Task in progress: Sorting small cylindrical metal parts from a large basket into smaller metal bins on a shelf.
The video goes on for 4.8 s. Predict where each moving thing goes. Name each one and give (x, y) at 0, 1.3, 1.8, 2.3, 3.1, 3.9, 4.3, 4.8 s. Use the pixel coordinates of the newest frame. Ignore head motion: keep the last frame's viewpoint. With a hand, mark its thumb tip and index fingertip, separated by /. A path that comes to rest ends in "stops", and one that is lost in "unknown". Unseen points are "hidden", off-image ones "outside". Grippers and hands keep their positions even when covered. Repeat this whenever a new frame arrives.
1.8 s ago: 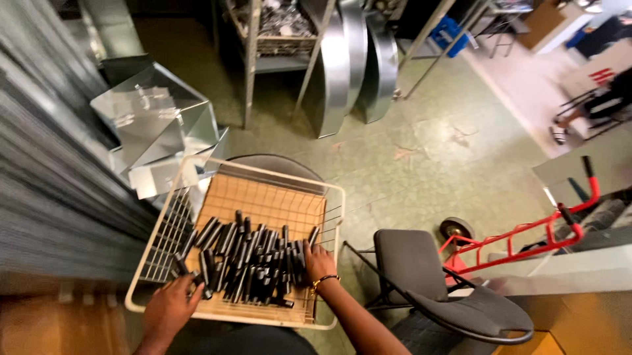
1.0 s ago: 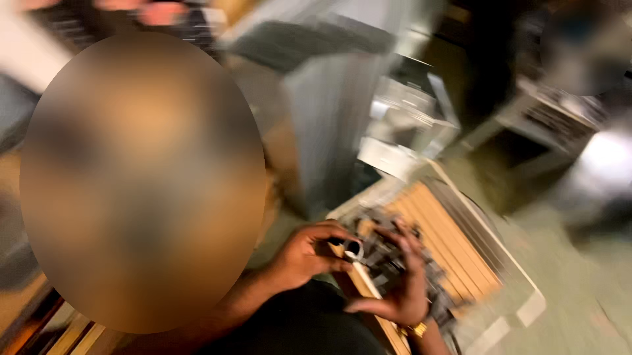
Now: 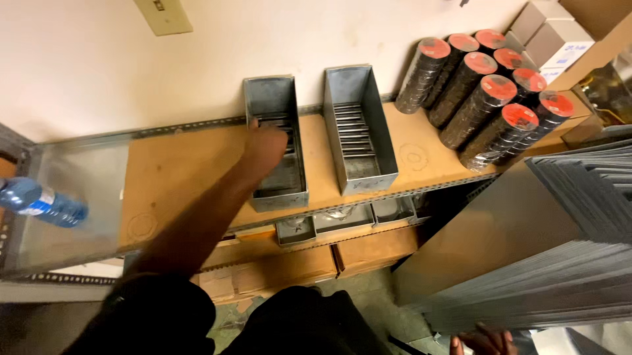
short dark metal pipe: hidden outside outside outside outside (365, 124) hidden hidden
left hand: (274, 150)/(275, 150) outside outside outside outside (362, 134)/(364, 128) (344, 159)/(347, 157) (462, 232)/(446, 223)
right hand: (455, 335)/(460, 334) outside outside outside outside (449, 263)/(470, 235) (455, 275)/(473, 258) (467, 343)/(502, 332)

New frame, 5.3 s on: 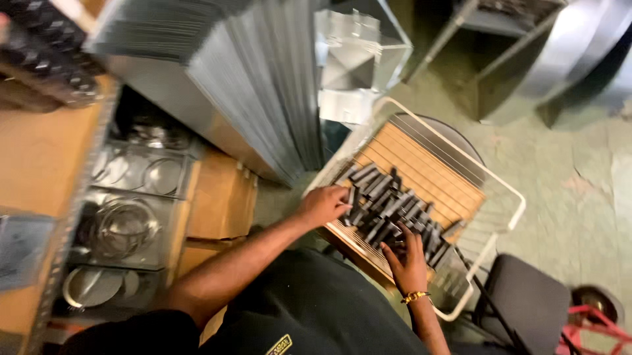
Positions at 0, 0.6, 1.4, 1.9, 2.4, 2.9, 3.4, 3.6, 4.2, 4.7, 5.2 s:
short dark metal pipe: (351, 197) (353, 215) (366, 204) (234, 226) outside hidden hidden hidden hidden hidden hidden
short dark metal pipe: hidden hidden hidden hidden hidden hidden hidden hidden hidden (292, 186) (105, 239)
left hand: (349, 206)/(343, 201) (363, 200)/(361, 187) (371, 210)/(364, 191) (230, 240)/(220, 223) outside (21, 239)/(9, 230) (30, 211)/(17, 228) (172, 214)/(163, 215) (211, 249)/(202, 249) (207, 239)/(195, 226) (84, 254)/(74, 236)
right hand: (383, 244)/(397, 222) (415, 264)/(426, 258) (367, 227)/(375, 201) (252, 232)/(245, 222) (218, 240)/(189, 214) (256, 215)/(240, 182) (323, 199)/(322, 187) (352, 200)/(357, 192) (349, 195)/(359, 200) (286, 195)/(299, 184) (136, 244)/(123, 215)

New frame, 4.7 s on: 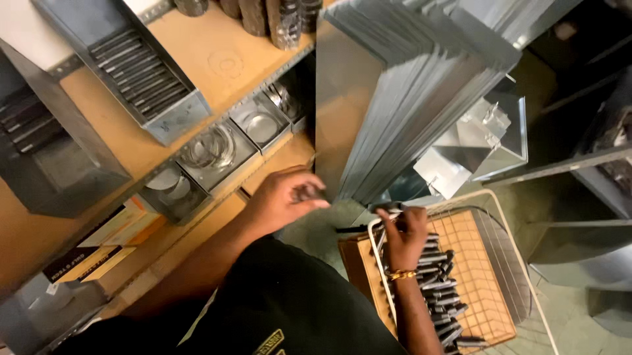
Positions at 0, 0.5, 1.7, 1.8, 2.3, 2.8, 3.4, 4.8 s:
short dark metal pipe: (389, 208) (267, 154) hidden hidden hidden hidden hidden hidden
short dark metal pipe: hidden hidden hidden hidden (395, 247) (371, 184) (218, 131) hidden
left hand: (326, 205)/(322, 189) (257, 155)/(260, 138) (160, 92)/(158, 93) (177, 85)/(162, 86) (241, 130)/(229, 131) (336, 192)/(343, 159) (214, 144)/(212, 124) (167, 96)/(170, 104)
right hand: (379, 212)/(396, 211) (275, 171)/(283, 145) (390, 241)/(397, 244) (390, 245)/(396, 247) (387, 251)/(394, 254) (362, 192)/(374, 176) (266, 172)/(268, 135) (352, 189)/(353, 183)

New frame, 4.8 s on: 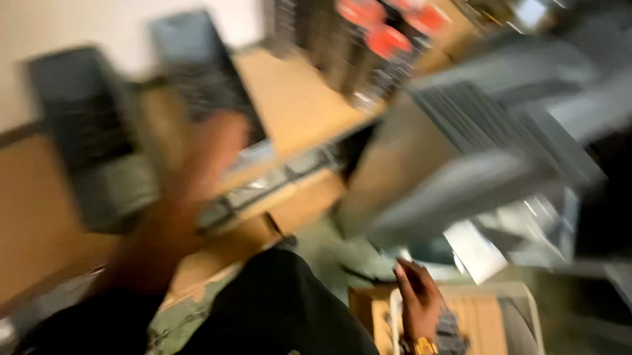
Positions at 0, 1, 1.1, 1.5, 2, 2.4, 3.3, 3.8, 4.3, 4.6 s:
short dark metal pipe: hidden (393, 290) (394, 290) (422, 310) (407, 256) (276, 150) hidden hidden hidden hidden
left hand: (242, 135)/(242, 142) (354, 243)/(349, 237) (351, 246)/(346, 240) (352, 242)/(349, 234) (397, 279)/(408, 247) (278, 168)/(276, 150) (236, 129)/(238, 128) (304, 142)/(294, 146) (423, 334)/(431, 327) (408, 335)/(408, 323)
right hand: (399, 271)/(400, 262) (388, 292)/(394, 294) (388, 294)/(394, 295) (425, 307)/(428, 315) (408, 267)/(415, 257) (351, 241)/(356, 223) (394, 242)/(397, 230) (410, 292)/(413, 280) outside outside

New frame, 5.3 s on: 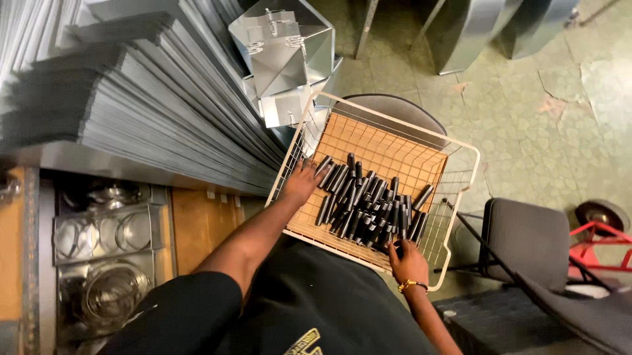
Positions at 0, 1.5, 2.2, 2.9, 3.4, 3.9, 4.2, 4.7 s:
short dark metal pipe: (307, 164) (277, 328) outside hidden hidden hidden hidden hidden
left hand: (304, 189)/(329, 166) outside outside outside (284, 344)/(259, 350) (344, 272)/(330, 277) (356, 212)/(339, 215) (347, 211)/(343, 224)
right hand: (388, 243)/(395, 248) outside outside outside/(200, 331) (355, 342)/(360, 306) (379, 310)/(381, 287) (397, 277)/(400, 260) (410, 255)/(413, 241)

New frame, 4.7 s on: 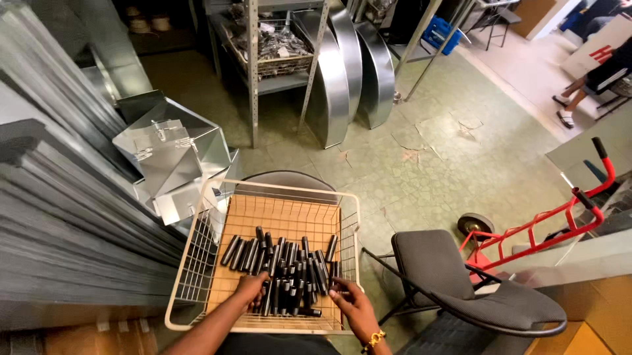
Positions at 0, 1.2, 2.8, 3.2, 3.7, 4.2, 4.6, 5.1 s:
short dark metal pipe: (259, 294) outside hidden hidden hidden hidden hidden hidden
left hand: (267, 277)/(266, 292) outside outside outside (249, 297)/(243, 293) stops
right hand: (330, 295)/(330, 282) outside (188, 308)/(190, 296) (281, 295)/(281, 284) (311, 287)/(317, 270) (317, 273)/(308, 246) (314, 264)/(305, 247) (313, 270)/(319, 260)

